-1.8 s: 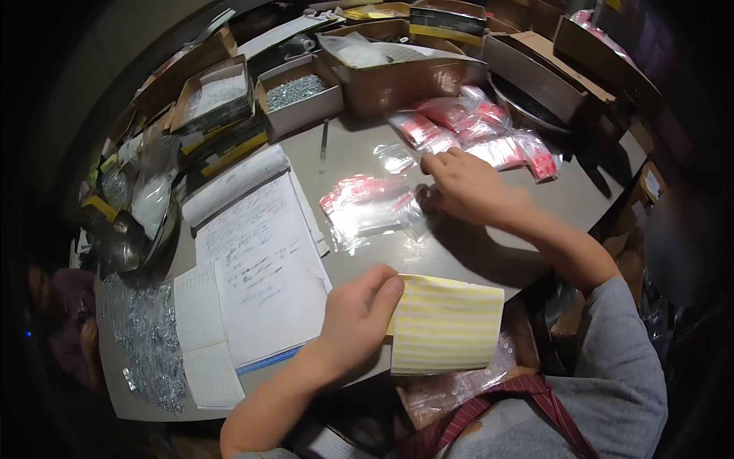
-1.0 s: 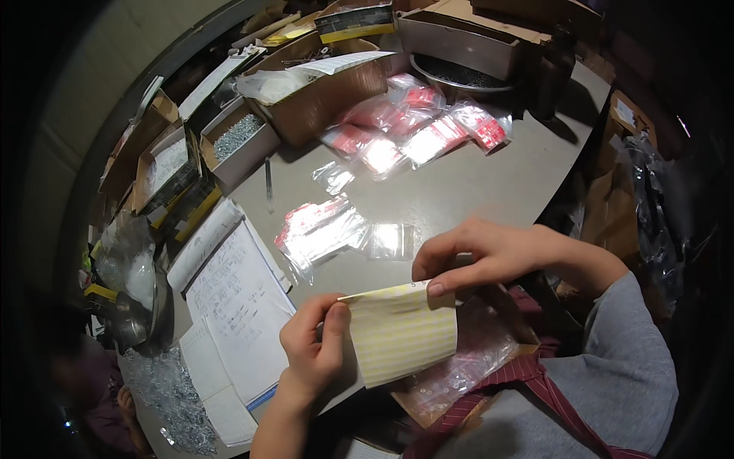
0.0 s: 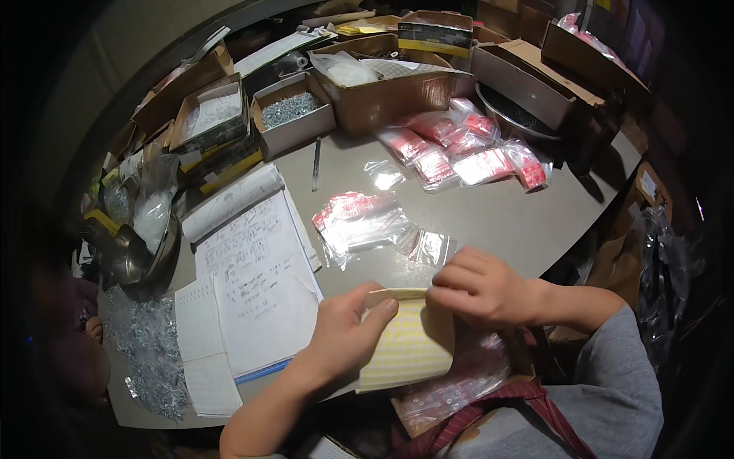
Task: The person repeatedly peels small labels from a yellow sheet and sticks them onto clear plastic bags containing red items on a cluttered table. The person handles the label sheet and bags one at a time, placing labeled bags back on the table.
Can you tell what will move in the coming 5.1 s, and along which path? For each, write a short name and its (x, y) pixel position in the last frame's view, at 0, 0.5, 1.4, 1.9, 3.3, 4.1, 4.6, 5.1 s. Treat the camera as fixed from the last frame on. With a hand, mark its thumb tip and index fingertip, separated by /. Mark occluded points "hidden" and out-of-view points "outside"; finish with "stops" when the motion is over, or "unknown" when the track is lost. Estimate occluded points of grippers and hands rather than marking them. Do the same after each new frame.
yellow label sheet: (408, 341) (415, 342) (413, 335) (409, 339) (419, 347) (422, 341) (422, 365) (418, 344)
small clear zip bag: hidden (418, 244) (433, 240) hidden hidden hidden hidden hidden
small clear zip bag: hidden hidden hidden hidden (424, 229) (417, 224) (453, 296) hidden
left hand: (392, 306)/(389, 301) (403, 308)/(397, 307) (391, 302)/(390, 297) (387, 312)/(385, 308) (414, 324)/(403, 319) (410, 316)/(399, 314) (413, 345)/(406, 340) (398, 320)/(396, 314)
right hand: (457, 310)/(439, 297) (445, 251)/(439, 236) (444, 244)/(453, 216) (472, 295)/(472, 279) (448, 230)/(448, 220) (431, 228)/(425, 213) (487, 329)/(473, 310) (442, 330)/(422, 316)

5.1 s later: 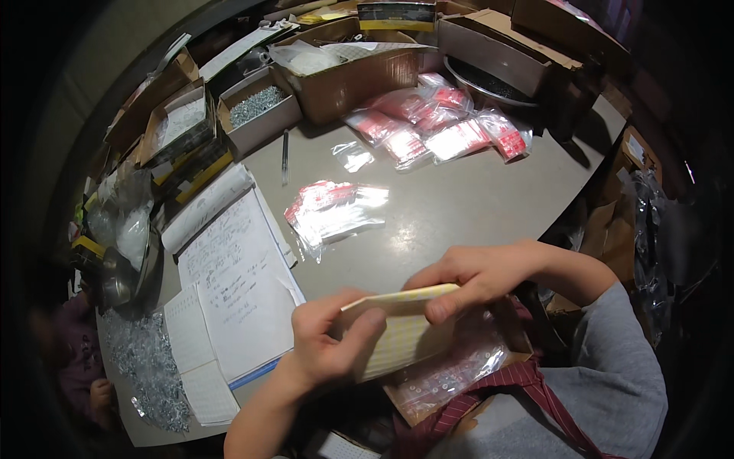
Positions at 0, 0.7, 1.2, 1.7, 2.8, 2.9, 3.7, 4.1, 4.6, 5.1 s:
yellow label sheet: (401, 333) (401, 328) (412, 335) (408, 328) (366, 312) (367, 309) hidden hidden (380, 323) (390, 321)
left hand: (377, 311)/(376, 304) (363, 311)/(364, 297) (363, 318)/(365, 306) (375, 304)/(373, 287) (343, 260)/(339, 246) (344, 260)/(341, 247) (326, 275)/(321, 266) (323, 274)/(318, 264) (347, 274)/(345, 281) (357, 275)/(355, 276)
right hand: (424, 317)/(405, 303) (424, 233)/(408, 301) (449, 243)/(415, 312) (424, 278)/(405, 296) (385, 265)/(354, 239) (386, 264)/(358, 242) (352, 274)/(353, 256) (346, 275)/(351, 262) (379, 192)/(382, 186) (393, 207)/(403, 183)

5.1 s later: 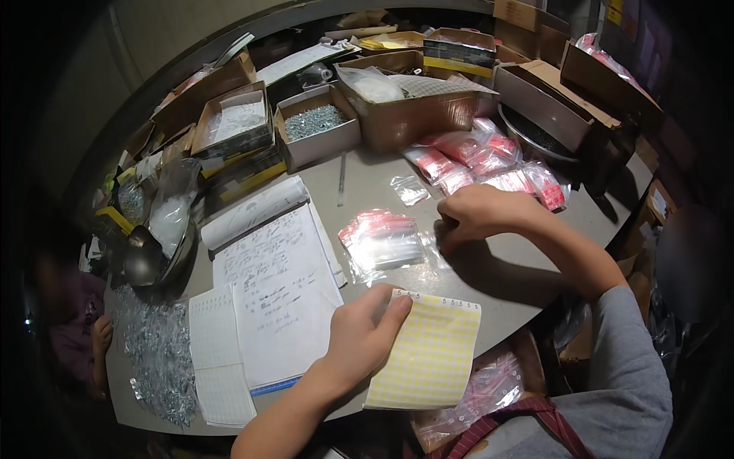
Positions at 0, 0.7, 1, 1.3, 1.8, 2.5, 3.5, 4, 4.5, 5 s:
yellow label sheet: (428, 350) (433, 347) (433, 360) (429, 371) (437, 362) (432, 353) (432, 354) (438, 354) (443, 389) (439, 363)
small clear zip bag: (434, 244) (435, 237) (462, 268) (492, 362) hidden hidden hidden hidden hidden hidden
small clear zip bag: hidden hidden hidden hidden hidden hidden (431, 241) (438, 233) (485, 331) hidden
left hand: (405, 303)/(400, 304) (408, 302)/(399, 304) (407, 315)/(397, 320) (404, 324)/(398, 322) (411, 324)/(399, 330) (413, 312)/(395, 322) (420, 310)/(400, 318) (425, 315)/(408, 318) (435, 361)/(426, 353) (414, 333)/(412, 328)
right hand: (442, 243)/(453, 222) (443, 236)/(445, 213) (490, 285)/(480, 258) (512, 348)/(500, 337) (469, 327)/(464, 308) (468, 324)/(451, 297) (462, 243)/(467, 223) (444, 235)/(439, 213) (502, 332)/(491, 312) (492, 340)/(480, 318)

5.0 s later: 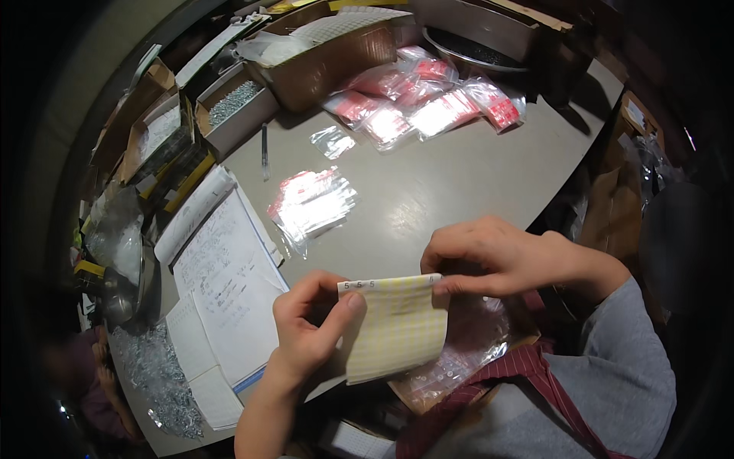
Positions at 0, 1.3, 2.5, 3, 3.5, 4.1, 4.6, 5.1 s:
yellow label sheet: (395, 327) (391, 304) (400, 295) (404, 314) (403, 319) (403, 316) (399, 318) (397, 322)
small clear zip bag: hidden (327, 200) (416, 173) stops
small clear zip bag: hidden hidden (313, 206) (313, 206) (354, 179) (367, 178) (367, 184) hidden
left hand: (359, 300)/(358, 294) (360, 270)/(354, 267) (352, 272)/(356, 259) (342, 267)/(366, 280) (364, 274)/(373, 281) (360, 271)/(363, 275) (356, 273)/(358, 272) (353, 269)/(358, 271)
right hand: (451, 291)/(433, 268) (347, 189)/(349, 178) (374, 225)/(373, 205) (392, 273)/(363, 264) (373, 178)/(381, 159) (372, 169)/(374, 147) (394, 273)/(359, 251) (344, 195)/(348, 186)

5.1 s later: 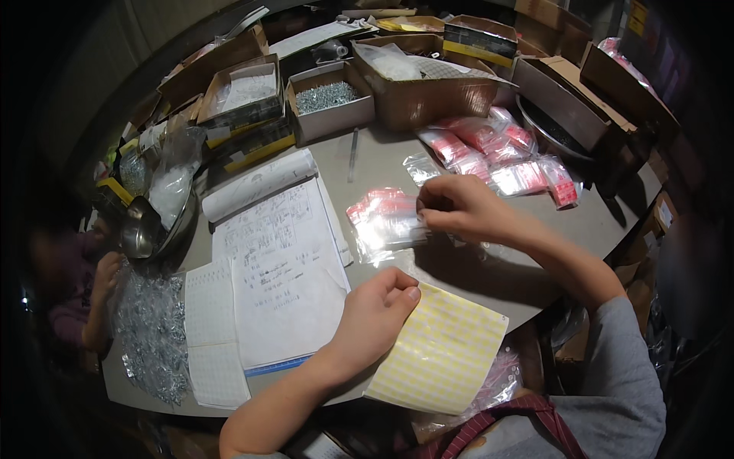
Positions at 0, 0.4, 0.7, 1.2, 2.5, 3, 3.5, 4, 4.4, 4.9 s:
yellow label sheet: (439, 350) (439, 349) (426, 324) (422, 325) (455, 332) (352, 290) (430, 321) (443, 344) (436, 330) (436, 327)
small clear zip bag: (411, 226) (428, 217) (453, 215) (453, 215) (462, 216) (488, 305) hidden hidden hidden hidden
left hand: (413, 292)/(415, 295) (418, 292)/(415, 295) (386, 274)/(387, 273) (399, 282)/(401, 272) (420, 332)/(416, 323) (294, 248)/(326, 219) (387, 306)/(384, 291) (399, 319)/(428, 293) (419, 298)/(411, 259) (398, 285)/(394, 276)
right hand: (423, 223)/(425, 215) (444, 215)/(458, 200) (477, 283)/(471, 266) (467, 270)/(467, 253) (471, 236)/(454, 194) (505, 330)/(483, 318) (539, 273)/(515, 286) (445, 322)/(413, 311) (437, 303)/(408, 249) (442, 286)/(416, 270)

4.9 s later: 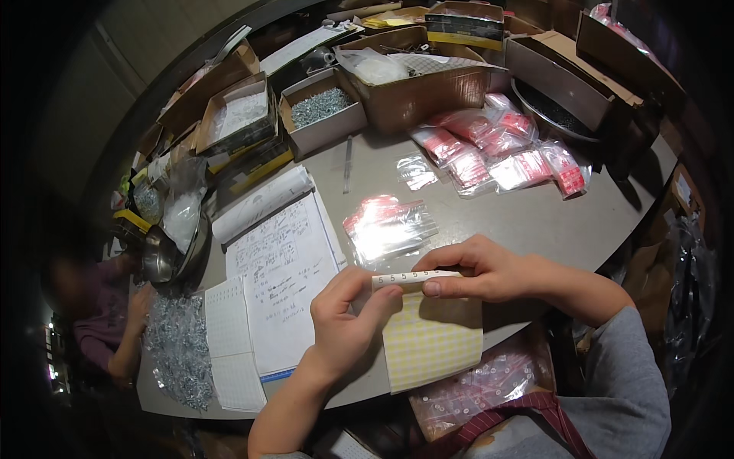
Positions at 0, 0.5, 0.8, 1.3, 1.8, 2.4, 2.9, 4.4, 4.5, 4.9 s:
yellow label sheet: (432, 333) (428, 332) (438, 325) (429, 339) (428, 336) (433, 335) (438, 333) (448, 336) stops
small clear zip bag: hidden hidden hidden hidden (407, 228) (405, 228) (457, 221) hidden hidden hidden
small clear zip bag: hidden hidden hidden hidden hidden hidden hidden (403, 227) (403, 227) (467, 217)
left hand: (394, 293)/(389, 284) (393, 293)/(394, 281) (394, 292)/(398, 277) (400, 290)/(403, 282) (405, 286)/(409, 282) (406, 286)/(410, 278) (402, 285)/(405, 280) (407, 285)/(410, 296) (406, 285)/(409, 296) (403, 286)/(404, 287)
right hand: (438, 292)/(413, 276) (428, 288)/(419, 277) (433, 276)/(426, 270) (443, 288)/(426, 266) (427, 224)/(431, 212) (411, 227)/(415, 211) (443, 220)/(455, 206) (416, 223)/(420, 210) (415, 223)/(419, 209) (451, 209)/(456, 190)

